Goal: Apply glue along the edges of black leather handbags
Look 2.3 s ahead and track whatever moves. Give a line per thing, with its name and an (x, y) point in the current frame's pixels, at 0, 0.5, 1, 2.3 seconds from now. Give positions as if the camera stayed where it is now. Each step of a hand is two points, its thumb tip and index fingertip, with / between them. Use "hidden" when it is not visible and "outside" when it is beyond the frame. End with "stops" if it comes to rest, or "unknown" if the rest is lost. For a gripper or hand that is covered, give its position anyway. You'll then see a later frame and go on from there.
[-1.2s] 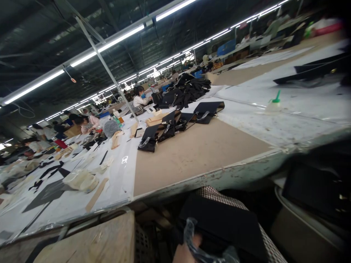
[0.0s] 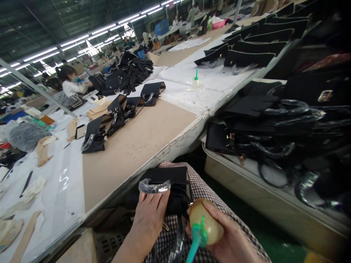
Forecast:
black leather handbag: (167, 191) (157, 192) (159, 231) (166, 232)
amber glue bottle with green nozzle: (205, 224) (224, 205) (201, 195) (191, 177)
left hand: (161, 202)/(170, 189) (138, 200)/(142, 189) (154, 207)/(147, 193) (159, 218)/(163, 203)
right hand: (203, 203)/(195, 205) (223, 190)/(214, 205) (202, 176)/(185, 188) (194, 163)/(183, 168)

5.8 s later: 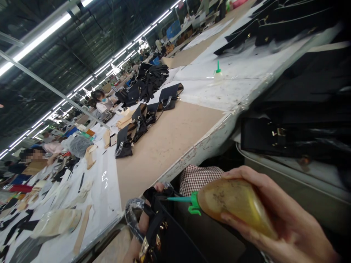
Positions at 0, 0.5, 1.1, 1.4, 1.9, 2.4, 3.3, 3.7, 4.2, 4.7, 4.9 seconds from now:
black leather handbag: hidden hidden (183, 236) (193, 236) (193, 234) (192, 231) (193, 234) (195, 236) (196, 232) (199, 238) (197, 240)
amber glue bottle with green nozzle: (230, 205) (233, 201) (243, 196) (250, 195) (228, 186) (239, 197) (249, 214) (252, 211) (257, 206) (255, 205) (247, 201)
right hand: (226, 213)/(227, 177) (229, 211)/(233, 178) (238, 204)/(233, 173) (244, 199)/(243, 178) (223, 194)/(221, 172) (234, 205)/(228, 183) (245, 225)/(237, 204) (246, 219)/(240, 200) (250, 206)/(246, 189) (247, 207)/(248, 191) (241, 206)/(240, 189)

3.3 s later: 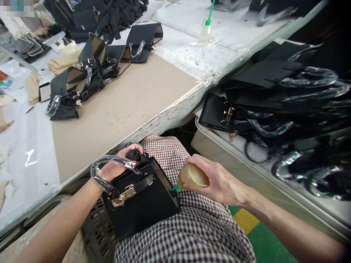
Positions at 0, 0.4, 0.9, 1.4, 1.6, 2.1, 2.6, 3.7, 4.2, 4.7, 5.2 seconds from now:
black leather handbag: (140, 197) (141, 201) (140, 202) (143, 203) (141, 205) (140, 207) (140, 209) (142, 211) (142, 211) (143, 210) (142, 206)
amber glue bottle with green nozzle: (192, 177) (195, 174) (201, 170) (198, 168) (193, 166) (194, 169) (197, 176) (204, 191) (208, 201) (205, 188) (207, 188)
left hand: (141, 162)/(141, 155) (140, 170)/(142, 159) (131, 187)/(130, 175) (127, 208)/(135, 199) (125, 218)/(138, 207) (128, 218)/(140, 210) (129, 230)/(143, 223) (131, 227)/(141, 220) (129, 226)/(138, 218) (128, 223)/(136, 214) (130, 214)/(132, 203)
right hand: (187, 185)/(185, 169) (188, 181)/(188, 166) (195, 171)/(196, 156) (192, 170)/(196, 157) (187, 170)/(190, 156) (188, 173)/(192, 158) (192, 177)/(193, 164) (202, 185)/(200, 187) (206, 194)/(202, 194) (202, 186)/(204, 177) (208, 184)/(203, 175)

